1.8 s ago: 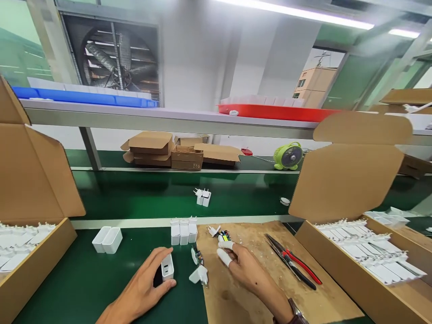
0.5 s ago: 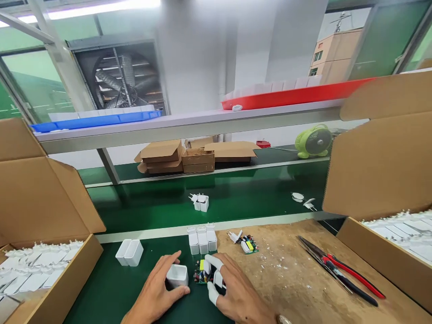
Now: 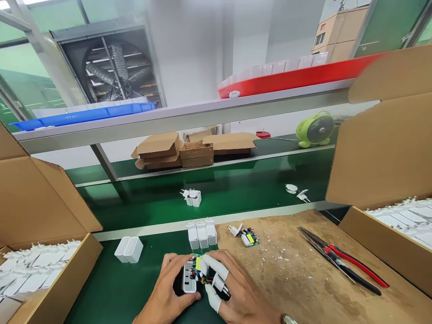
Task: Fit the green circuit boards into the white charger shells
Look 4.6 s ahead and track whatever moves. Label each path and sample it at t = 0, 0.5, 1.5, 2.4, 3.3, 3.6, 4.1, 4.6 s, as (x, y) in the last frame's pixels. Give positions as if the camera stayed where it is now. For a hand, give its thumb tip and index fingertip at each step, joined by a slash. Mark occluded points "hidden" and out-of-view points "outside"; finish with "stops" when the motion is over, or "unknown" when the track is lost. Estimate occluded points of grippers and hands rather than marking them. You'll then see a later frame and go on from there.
green circuit board with white plug: (200, 268) (195, 274) (195, 275) (197, 277) (192, 264) (189, 267) stops
left hand: (196, 293)/(194, 257) (186, 280)/(190, 254) (195, 285)/(193, 257) (187, 281)/(186, 247) (180, 265)/(185, 245) (177, 262)/(185, 246) (189, 275)/(195, 257) (181, 262)/(187, 260)
right hand: (216, 287)/(201, 261) (215, 290)/(199, 265) (211, 288)/(196, 265) (203, 288)/(191, 280) (207, 279)/(192, 271) (203, 281)/(190, 275) (207, 283)/(194, 277) (203, 284)/(191, 274)

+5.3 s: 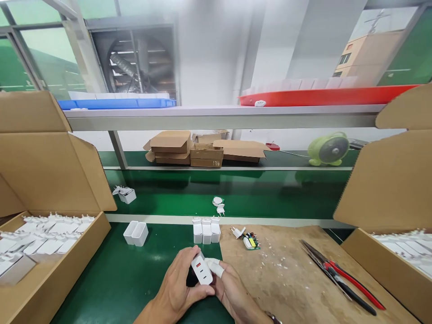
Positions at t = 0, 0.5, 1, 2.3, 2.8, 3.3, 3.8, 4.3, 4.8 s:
white charger shell: (201, 269) (205, 264) (199, 265) (190, 229) stops
white charger shell: (140, 233) (140, 233) (140, 233) (140, 233) (140, 233) (142, 231) (181, 252) (189, 262) (190, 264)
green circuit board with white plug: (218, 203) (218, 203) (218, 203) (206, 206) (232, 287) (221, 276) (212, 268) (212, 248) (213, 249)
left hand: (209, 291)/(197, 248) (202, 277)/(206, 257) (194, 277)/(201, 261) (191, 207)/(186, 205) (204, 270)/(201, 253) (145, 240)/(146, 241) (182, 266)/(182, 235) (187, 271)/(189, 241) (187, 271)/(191, 242)
right hand: (209, 261)/(203, 262) (205, 275)/(208, 255) (206, 276)/(196, 261) unknown

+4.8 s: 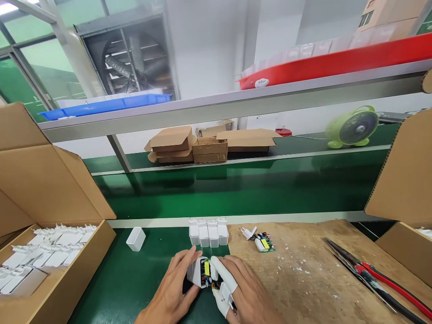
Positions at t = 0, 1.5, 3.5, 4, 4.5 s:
white charger shell: (197, 272) (197, 275) hidden hidden (207, 266)

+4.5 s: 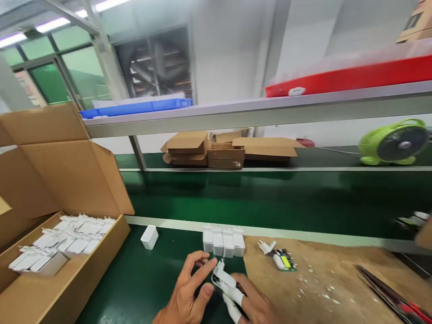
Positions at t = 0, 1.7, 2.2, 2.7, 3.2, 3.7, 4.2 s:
white charger shell: (222, 280) (215, 289) (203, 265) (217, 289) (218, 292) (218, 286) (222, 291)
green circuit board with white plug: hidden (219, 275) (203, 256) (206, 263) (209, 269) (213, 277) (218, 289)
left hand: (207, 286)/(216, 261) (215, 299)/(209, 260) (201, 273)/(198, 236) (224, 299)/(211, 264) (226, 305)/(211, 265) (214, 297)/(210, 259) (209, 286)/(214, 272)
right hand: (246, 310)/(225, 292) (224, 302)/(218, 282) (243, 272)/(241, 248) unknown

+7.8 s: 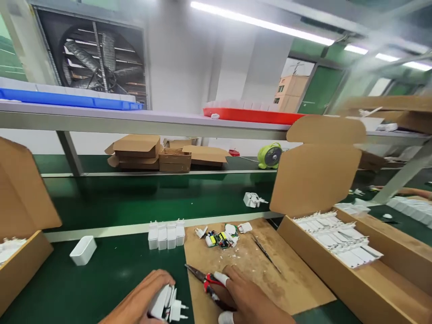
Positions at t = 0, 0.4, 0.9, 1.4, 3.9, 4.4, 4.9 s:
white charger shell: (162, 302) (152, 308) (150, 323) outside hidden hidden hidden
green circuit board with white plug: (171, 306) outside outside outside hidden hidden (170, 295)
red and black pliers: (211, 283) (201, 294) (201, 318) outside hidden hidden (283, 255)
left hand: outside/(176, 288) outside/(171, 315) outside/(166, 289) outside/(169, 294) unknown
right hand: (229, 322)/(223, 299) (200, 306)/(205, 315) unknown

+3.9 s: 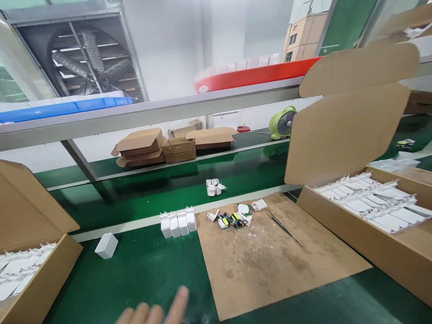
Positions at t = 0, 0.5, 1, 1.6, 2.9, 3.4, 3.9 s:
white charger shell: (166, 227) (166, 227) (166, 227) (166, 224) outside outside hidden
row of white chargers: (182, 223) (182, 223) (182, 223) (182, 221) outside outside outside

